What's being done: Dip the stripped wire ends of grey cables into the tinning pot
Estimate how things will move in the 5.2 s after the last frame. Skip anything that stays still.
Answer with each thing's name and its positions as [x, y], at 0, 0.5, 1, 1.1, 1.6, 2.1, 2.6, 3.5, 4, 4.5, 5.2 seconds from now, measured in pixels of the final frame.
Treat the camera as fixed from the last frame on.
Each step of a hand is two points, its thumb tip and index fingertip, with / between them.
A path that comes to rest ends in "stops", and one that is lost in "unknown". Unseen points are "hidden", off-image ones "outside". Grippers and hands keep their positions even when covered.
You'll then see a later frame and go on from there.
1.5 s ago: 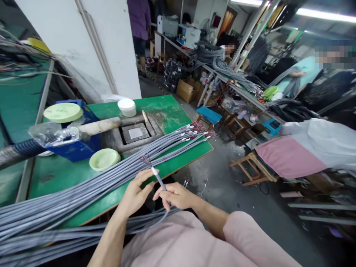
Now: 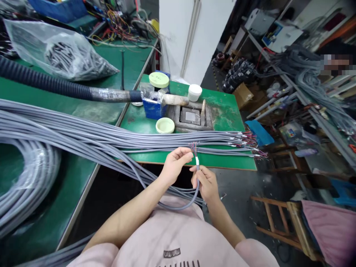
grey cable with stripped ends: [185, 207] [184, 203] [188, 198] [190, 197] [191, 197] [191, 196] [186, 198] [189, 194] [190, 186] [188, 183] [182, 169]
left hand: [193, 154]/[191, 153] [191, 154]/[191, 154] [192, 151]/[190, 150] [192, 150]/[190, 150] [190, 150]/[190, 149] [194, 152]/[192, 151] [189, 149]/[188, 149] [193, 162]/[194, 162] [195, 165]/[192, 168] [166, 147]/[164, 151] [157, 140]/[157, 142]
right hand: [197, 170]/[190, 171] [192, 169]/[187, 170] [191, 169]/[186, 168] [191, 168]/[186, 168] [191, 168]/[185, 168] [191, 169]/[186, 167] [190, 170]/[185, 168] [196, 165]/[190, 169] [196, 165]/[192, 161] [195, 153]/[195, 159] [171, 122]/[172, 125]

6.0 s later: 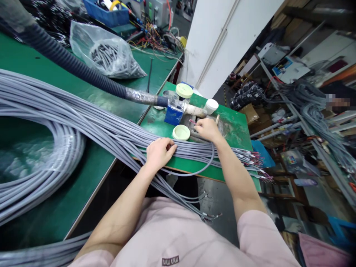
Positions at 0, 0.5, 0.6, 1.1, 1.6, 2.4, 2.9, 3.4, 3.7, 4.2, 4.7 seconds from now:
grey cable with stripped ends: [196, 173] [200, 165] [200, 165] [200, 165] [204, 169] [199, 185] [198, 183] [194, 177] [194, 175] [202, 168] [202, 166]
right hand: [196, 127]/[195, 129] [211, 127]/[211, 128] [211, 127]/[210, 128] [210, 128]/[209, 128] [210, 127]/[211, 132] [201, 149]/[200, 154] [195, 143]/[194, 148] [187, 133]/[186, 135] [185, 131]/[185, 133] [207, 125]/[207, 127] [209, 128]/[208, 128]

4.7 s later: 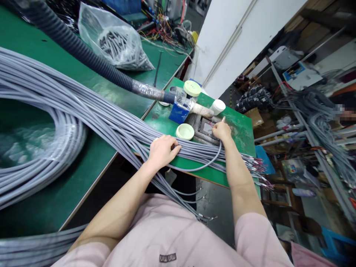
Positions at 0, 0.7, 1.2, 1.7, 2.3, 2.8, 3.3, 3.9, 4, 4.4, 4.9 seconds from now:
grey cable with stripped ends: [202, 168] [203, 185] [204, 201] [200, 200] [199, 209] [200, 209] [199, 208] [198, 208] [199, 210] [220, 188] [202, 167]
left hand: [180, 146]/[176, 148] [188, 149]/[186, 151] [204, 162]/[201, 160] [206, 168]/[205, 163] [213, 182]/[211, 189] [211, 185]/[210, 188] [204, 174]/[205, 175] [198, 163]/[200, 166] [199, 164]/[200, 166] [169, 140]/[170, 137] [164, 138]/[166, 139]
right hand: [214, 129]/[213, 129] [217, 142]/[216, 148] [204, 161]/[201, 164] [208, 171]/[208, 159] [209, 170]/[206, 169] [214, 166]/[211, 167] [212, 164]/[209, 165] [200, 181]/[194, 176] [201, 179]/[197, 173] [243, 144]/[237, 138] [206, 120]/[201, 121]

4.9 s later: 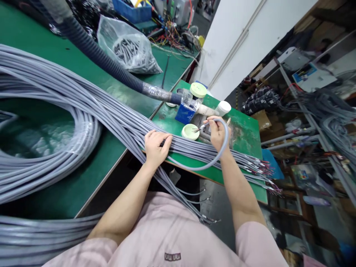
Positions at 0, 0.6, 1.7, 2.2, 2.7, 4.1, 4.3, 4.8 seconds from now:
grey cable with stripped ends: [207, 166] [202, 160] [214, 142] [211, 141] [209, 141] [201, 206] stops
left hand: [171, 136]/[172, 138] [171, 136]/[173, 138] [169, 137]/[170, 135] [169, 137]/[170, 135] [170, 137]/[170, 135] [215, 185]/[208, 184] [214, 186]/[203, 184] [207, 171]/[205, 172]
right hand: [211, 120]/[207, 121] [201, 118]/[198, 119] [237, 118]/[233, 120] unknown

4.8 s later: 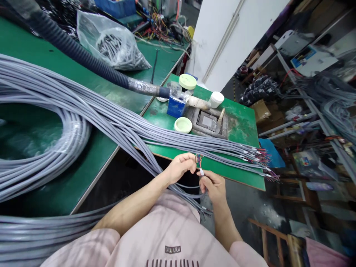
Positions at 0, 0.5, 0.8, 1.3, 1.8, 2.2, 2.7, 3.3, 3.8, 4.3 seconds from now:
grey cable with stripped ends: [194, 197] [193, 195] [193, 194] [195, 188] [194, 182] [194, 181] [206, 164] [204, 161] [205, 163] [209, 179]
left hand: [196, 161]/[197, 162] [197, 158]/[195, 157] [196, 156]/[192, 158] [200, 157]/[194, 160] [197, 153]/[194, 157] [199, 152]/[197, 157] [183, 142]/[182, 137] stops
right hand: [202, 177]/[196, 174] [200, 175]/[194, 173] [200, 174]/[196, 173] [198, 160]/[196, 157] [195, 158]/[196, 154] [200, 152]/[199, 154] [218, 122]/[223, 127] [213, 123]/[213, 125] [212, 121]/[215, 127] [214, 135]/[219, 150]

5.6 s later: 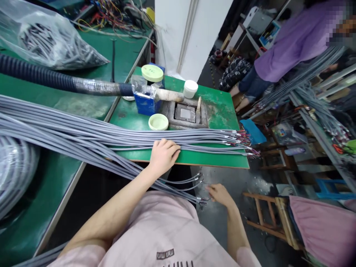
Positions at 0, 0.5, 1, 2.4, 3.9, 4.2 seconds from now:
grey cable with stripped ends: [181, 182] [171, 183] [175, 186] [197, 199] stops
left hand: [179, 149]/[180, 148] [184, 153]/[184, 149] [186, 157]/[186, 158] [194, 161]/[190, 159] [190, 157]/[186, 160] [193, 161]/[190, 163]
right hand: [206, 186]/[210, 196] [175, 185]/[174, 185] [188, 168]/[183, 164] [195, 174]/[189, 177] [193, 170]/[186, 165] [192, 165]/[185, 161]

